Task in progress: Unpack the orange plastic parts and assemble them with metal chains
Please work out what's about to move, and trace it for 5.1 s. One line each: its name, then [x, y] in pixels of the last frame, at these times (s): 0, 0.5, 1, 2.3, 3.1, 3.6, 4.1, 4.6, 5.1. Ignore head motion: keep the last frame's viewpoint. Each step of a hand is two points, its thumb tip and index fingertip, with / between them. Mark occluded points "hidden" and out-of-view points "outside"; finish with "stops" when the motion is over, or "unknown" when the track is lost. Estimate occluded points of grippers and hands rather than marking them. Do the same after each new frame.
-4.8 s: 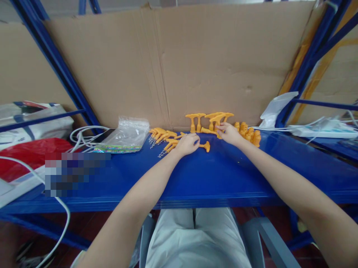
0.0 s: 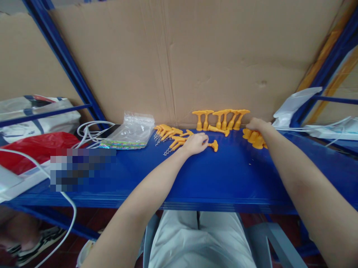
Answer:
orange T-handle corkscrew with metal spiral: [212, 145] [212, 145] [211, 145] [209, 129] [204, 129] [201, 133] [205, 137] [205, 139] [206, 141]
orange plastic corkscrew sleeve: hidden hidden hidden [226, 135] [222, 140] [222, 137] [222, 136] [223, 138] [218, 140]
left hand: [205, 141]/[206, 144] [206, 141]/[206, 144] [205, 144]/[207, 144] [202, 136]/[207, 133] [200, 135]/[209, 131] [200, 135]/[199, 134] [202, 139]/[202, 139] [203, 140]/[203, 140] [206, 142]/[207, 140]

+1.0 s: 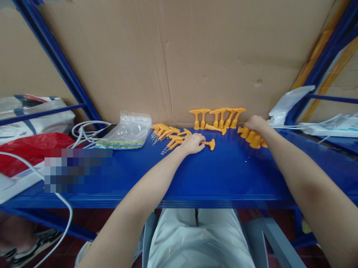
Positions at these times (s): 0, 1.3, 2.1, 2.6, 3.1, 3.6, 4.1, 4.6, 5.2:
orange T-handle corkscrew with metal spiral: [209, 144] [206, 128] [201, 128] [198, 132] [202, 136] [202, 138] [204, 140] [201, 141] [201, 137]
orange plastic corkscrew sleeve: hidden [223, 133] [219, 139] [219, 136] [219, 135] [220, 136] [215, 139] [215, 140] [216, 136]
left hand: [202, 143]/[205, 143] [200, 135]/[204, 132] [197, 134]/[206, 130] [198, 134]/[197, 133] [199, 138]/[199, 138] [200, 139]/[200, 139] [203, 141]/[204, 139] [200, 142]/[196, 138] [197, 140]/[198, 136]

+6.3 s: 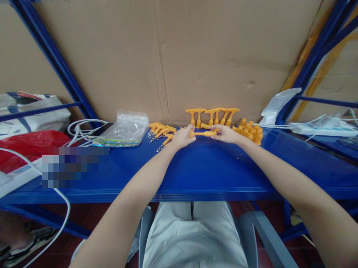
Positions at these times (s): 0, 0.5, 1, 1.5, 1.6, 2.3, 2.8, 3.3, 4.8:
right hand: [210, 137]/[206, 129] [210, 130]/[211, 130] [211, 135]/[211, 129] [210, 125]/[213, 133] [210, 125]/[212, 133] [210, 125]/[212, 134] [210, 132]/[209, 128] [209, 128]/[209, 132] [208, 134]/[206, 125]

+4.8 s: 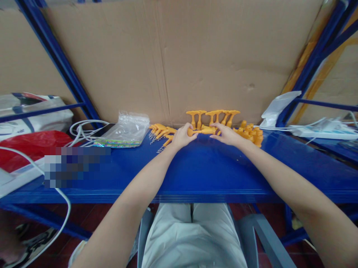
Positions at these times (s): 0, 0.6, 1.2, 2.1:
right hand: [209, 135]/[207, 126] [209, 137]/[207, 130] [210, 141]/[212, 140] [210, 135]/[211, 129]

